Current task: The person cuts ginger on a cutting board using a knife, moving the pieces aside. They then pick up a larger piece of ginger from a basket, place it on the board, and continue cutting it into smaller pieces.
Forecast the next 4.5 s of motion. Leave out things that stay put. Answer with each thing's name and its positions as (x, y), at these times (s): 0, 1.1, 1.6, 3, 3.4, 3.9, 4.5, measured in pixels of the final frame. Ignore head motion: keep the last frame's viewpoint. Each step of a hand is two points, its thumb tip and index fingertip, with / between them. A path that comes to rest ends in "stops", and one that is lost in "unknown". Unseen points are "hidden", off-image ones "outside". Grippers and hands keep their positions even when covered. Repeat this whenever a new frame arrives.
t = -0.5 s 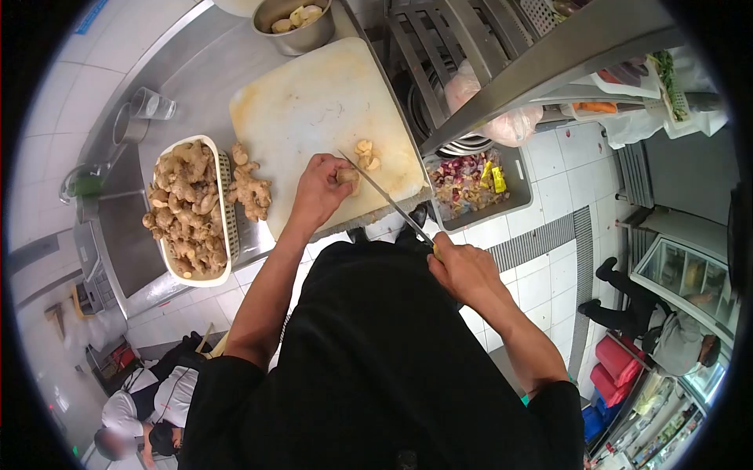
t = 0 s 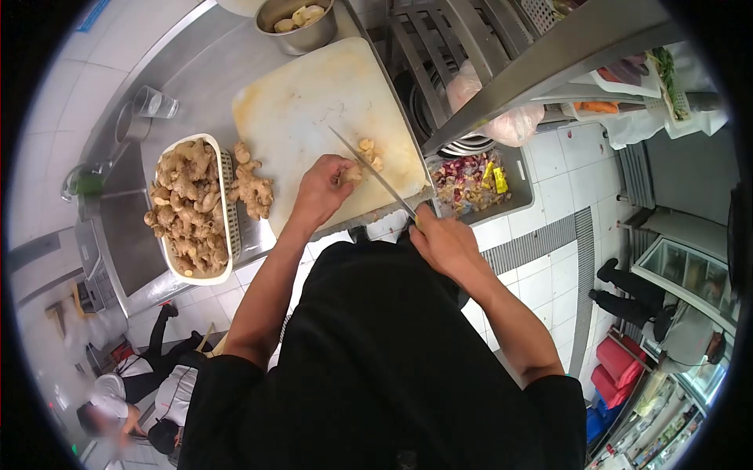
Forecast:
kitchen knife with yellow handle: (380, 180) (395, 205) (358, 166) (400, 204) (391, 202) (390, 201) (372, 176)
right hand: (417, 230)/(427, 222) (434, 258)/(443, 248) (382, 212)/(392, 203) (429, 264)/(441, 256) (417, 260)/(428, 254) (415, 258)/(426, 250) (401, 233)/(411, 222)

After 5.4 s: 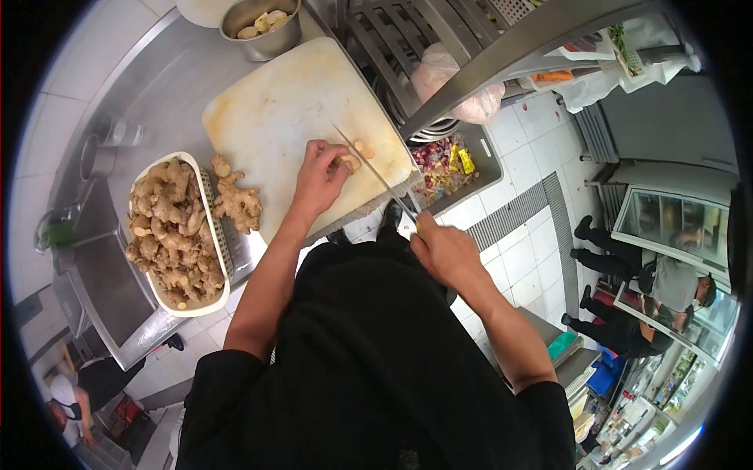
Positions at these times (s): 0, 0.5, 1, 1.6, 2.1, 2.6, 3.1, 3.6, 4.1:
kitchen knife with yellow handle: (382, 180) (363, 167) (384, 192) (354, 165) (387, 201) (354, 163) (409, 162) (393, 155) (384, 161)
small piece of ginger: (349, 162) (349, 163) (340, 169) (338, 172) (336, 172) (334, 173) (343, 156) stops
left hand: (349, 167)/(346, 153) (348, 168)/(347, 154) (339, 179)/(338, 161) (336, 181)/(335, 161) (333, 181)/(332, 161) (330, 183)/(330, 161) (337, 153)/(334, 142) (337, 172)/(338, 142) (339, 175)/(345, 151)
right hand: (415, 239)/(427, 228) (388, 219)/(399, 210) (420, 245)/(430, 237) (382, 212)/(392, 201) (427, 252)/(434, 242) (382, 210)/(390, 200) (419, 208)/(428, 195) (408, 207)/(416, 192) (408, 214)/(415, 200)

